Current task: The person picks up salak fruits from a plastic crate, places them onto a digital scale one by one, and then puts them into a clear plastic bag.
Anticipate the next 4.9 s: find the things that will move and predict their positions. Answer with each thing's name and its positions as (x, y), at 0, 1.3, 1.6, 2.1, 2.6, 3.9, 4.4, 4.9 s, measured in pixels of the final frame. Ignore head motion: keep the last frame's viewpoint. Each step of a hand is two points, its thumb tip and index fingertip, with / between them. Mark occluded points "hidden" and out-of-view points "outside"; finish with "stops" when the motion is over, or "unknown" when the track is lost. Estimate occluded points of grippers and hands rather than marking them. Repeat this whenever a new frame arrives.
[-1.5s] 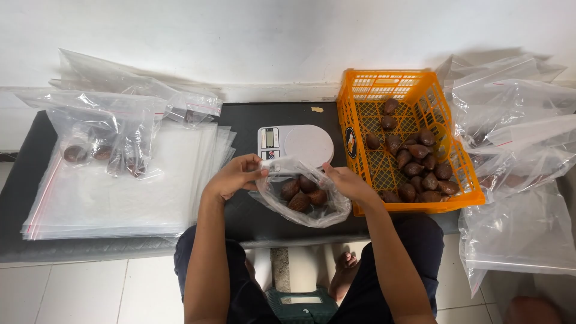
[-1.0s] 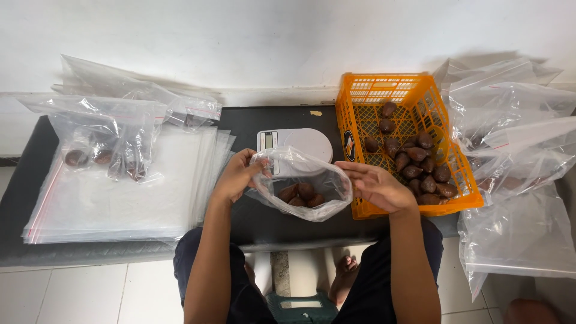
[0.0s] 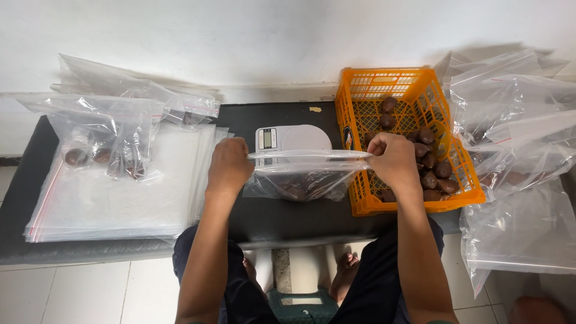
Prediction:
clear zip bag with salak fruits: (304, 176) (304, 169) (304, 166) (303, 169) (304, 167) (301, 169) (300, 167) (298, 160)
left hand: (238, 162)/(244, 159) (252, 163)/(253, 161) (256, 156)/(250, 155) (239, 159)/(255, 150) (256, 157)/(257, 150) (244, 169)/(256, 169) (236, 157)/(249, 150) (251, 146)/(245, 142)
right hand: (374, 159)/(367, 154) (374, 158)/(375, 156) (370, 159)/(362, 153) (389, 159)/(369, 162) (370, 167)/(364, 160) (373, 155)/(369, 146) (384, 159)/(364, 153) (375, 160)/(369, 154)

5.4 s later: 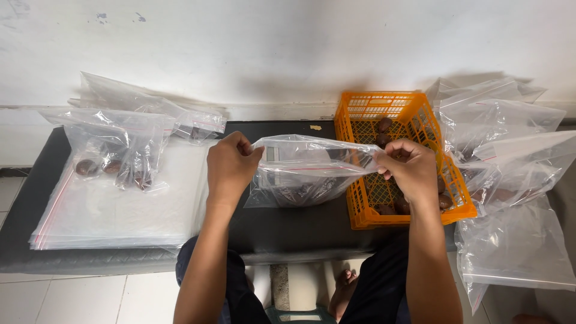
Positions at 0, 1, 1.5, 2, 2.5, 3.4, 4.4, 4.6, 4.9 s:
clear zip bag with salak fruits: (304, 172) (301, 173) (305, 178) (305, 180) (303, 179) (310, 182) stops
left hand: (257, 150)/(250, 156) (245, 161)/(254, 155) (261, 152)/(270, 161) (262, 164)/(261, 155) (248, 158)/(251, 150) (249, 161)/(254, 157) (253, 158)/(256, 159) (247, 159)/(252, 162) (248, 158)/(252, 151)
right hand: (376, 159)/(381, 156) (377, 166)/(374, 157) (381, 175)/(370, 171) (377, 172)/(371, 163) (385, 167)/(379, 153) (401, 176)/(386, 158) (398, 170)/(399, 162) (403, 173)/(404, 173) (397, 175)/(385, 159)

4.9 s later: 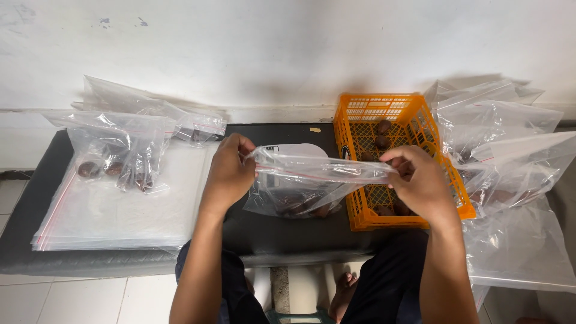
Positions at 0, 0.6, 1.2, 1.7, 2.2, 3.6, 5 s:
clear zip bag with salak fruits: (308, 182) (309, 193) (313, 190) (318, 190) (317, 188) (317, 187) (317, 172)
left hand: (248, 159)/(252, 152) (245, 176)/(257, 176) (247, 164)/(265, 175) (261, 179)/(274, 177) (258, 172)/(262, 182) (271, 187)/(261, 190) (267, 165)/(265, 153)
right hand: (393, 175)/(382, 159) (376, 195)/(376, 192) (410, 177)/(394, 168) (409, 180)/(395, 164) (407, 172)/(399, 158) (397, 160)/(385, 153) (398, 163)/(400, 135)

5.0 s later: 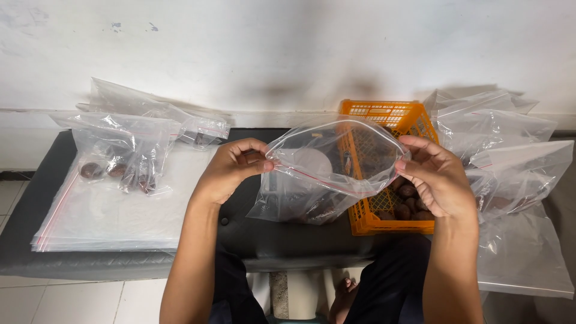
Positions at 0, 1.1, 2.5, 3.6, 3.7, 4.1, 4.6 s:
clear zip bag with salak fruits: (320, 175) (313, 176) (311, 176) (310, 171) stops
left hand: (272, 167)/(269, 155) (233, 151)/(242, 146) (246, 137)/(251, 142) (238, 125)/(249, 133) (237, 125)/(241, 131) (247, 135)/(244, 117) (255, 137)/(247, 135)
right hand: (400, 167)/(402, 140) (408, 157)/(401, 147) (406, 153)/(396, 145) (400, 142)/(398, 135) (401, 140)/(397, 137) (410, 137)/(407, 136) (420, 137)/(416, 134)

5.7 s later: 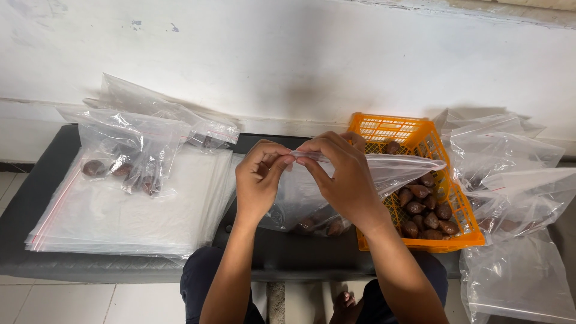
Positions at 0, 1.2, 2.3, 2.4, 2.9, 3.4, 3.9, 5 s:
left hand: (291, 154)/(293, 153) (275, 150)/(285, 147) (287, 143)/(285, 144) (288, 145)/(285, 146) (289, 147)/(291, 152) (289, 146)/(292, 153) (289, 146)/(291, 150) (296, 148)/(298, 151)
right hand: (300, 158)/(297, 150) (299, 155)/(294, 150) (306, 147)/(301, 141) (307, 148)/(302, 143) (299, 151)/(295, 147) (303, 152)/(300, 149) (304, 153)/(303, 148) (305, 152)/(314, 142)

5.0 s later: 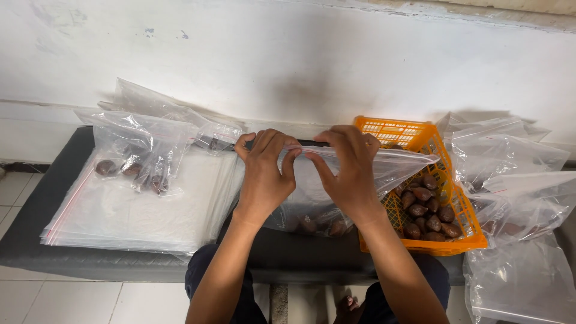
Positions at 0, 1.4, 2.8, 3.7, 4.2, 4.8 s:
right hand: (307, 151)/(315, 141) (314, 154)/(312, 153) (312, 150)/(310, 152) (314, 152)/(315, 152) (321, 152)/(319, 152) (322, 150)/(321, 152)

